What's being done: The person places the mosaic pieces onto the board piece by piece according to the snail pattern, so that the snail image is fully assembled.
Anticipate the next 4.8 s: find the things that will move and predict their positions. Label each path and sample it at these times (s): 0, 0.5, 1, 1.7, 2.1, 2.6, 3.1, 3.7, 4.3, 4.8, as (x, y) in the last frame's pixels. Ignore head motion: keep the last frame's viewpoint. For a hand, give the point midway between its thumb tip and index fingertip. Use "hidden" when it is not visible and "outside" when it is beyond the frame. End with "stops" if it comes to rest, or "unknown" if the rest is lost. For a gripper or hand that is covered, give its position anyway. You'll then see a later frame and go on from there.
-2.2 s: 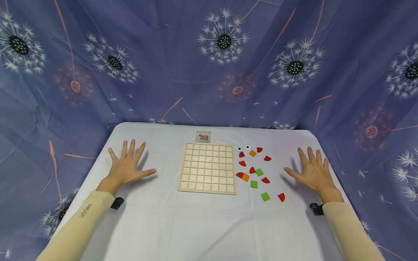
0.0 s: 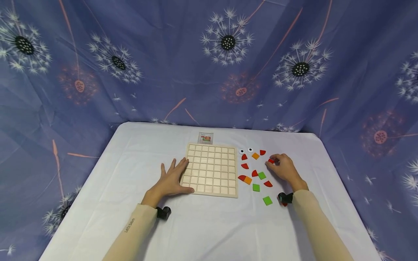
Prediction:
red quarter-circle mosaic piece: (271, 161) (269, 161) (269, 161) (265, 158) (245, 156) (232, 158) (227, 160) stops
right hand: (270, 162) (270, 162) (270, 162) (265, 159) (245, 157) (230, 160) (225, 162) (224, 162) (223, 162) (230, 159)

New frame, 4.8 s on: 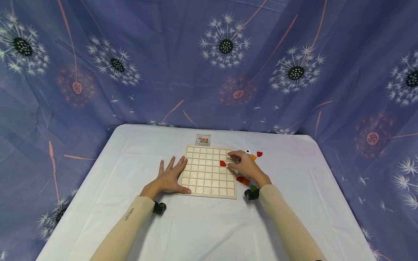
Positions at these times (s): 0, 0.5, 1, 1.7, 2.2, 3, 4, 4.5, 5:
red quarter-circle mosaic piece: (259, 154) (259, 154) (259, 154) (259, 154) (258, 154) (258, 155) (240, 157) (230, 165) (226, 167)
right hand: (228, 160) (250, 153) (262, 154) (263, 153) (261, 155) (260, 157) (240, 160) (229, 167) (225, 170)

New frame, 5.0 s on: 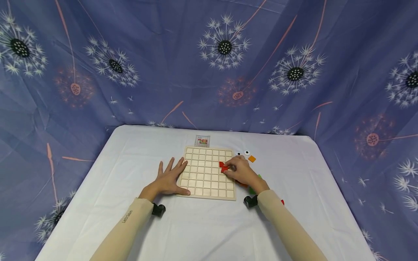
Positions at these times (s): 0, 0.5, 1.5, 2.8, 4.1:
right hand: (224, 171) (223, 172) (226, 165) (255, 158) (253, 160)

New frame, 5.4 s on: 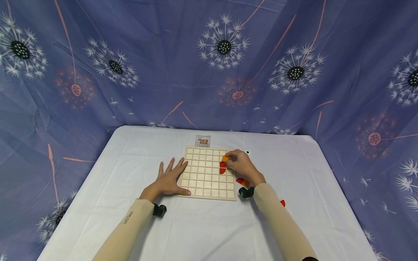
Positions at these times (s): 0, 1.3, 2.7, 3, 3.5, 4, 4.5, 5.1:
orange square mosaic piece: (225, 159) (215, 165) stops
right hand: (226, 160) (215, 165) (234, 171) (246, 177) (251, 182) stops

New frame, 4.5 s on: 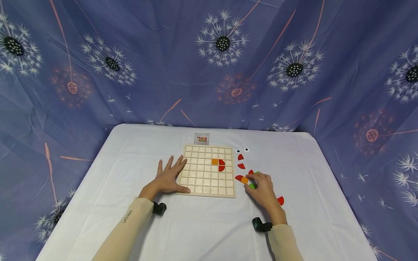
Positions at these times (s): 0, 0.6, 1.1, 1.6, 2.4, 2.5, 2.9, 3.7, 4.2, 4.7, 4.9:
orange square mosaic piece: (244, 180) (245, 179) (238, 172) (222, 167) (215, 168) stops
right hand: (247, 182) (247, 182) (240, 175) (224, 168) (215, 169) (215, 169) (215, 170) (215, 167) (230, 165) (247, 166) (249, 168)

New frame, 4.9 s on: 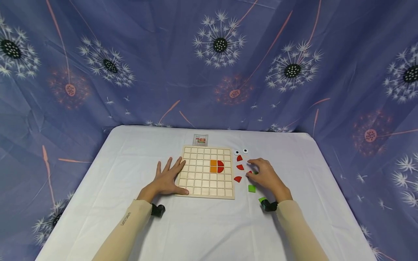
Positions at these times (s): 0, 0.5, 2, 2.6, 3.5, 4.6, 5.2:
red quarter-circle mosaic piece: (250, 173) (250, 173) (248, 173) (237, 166) (222, 161) (206, 162) (206, 163)
right hand: (248, 169) (250, 173) (248, 174) (237, 168) (222, 161) (205, 162) (205, 163)

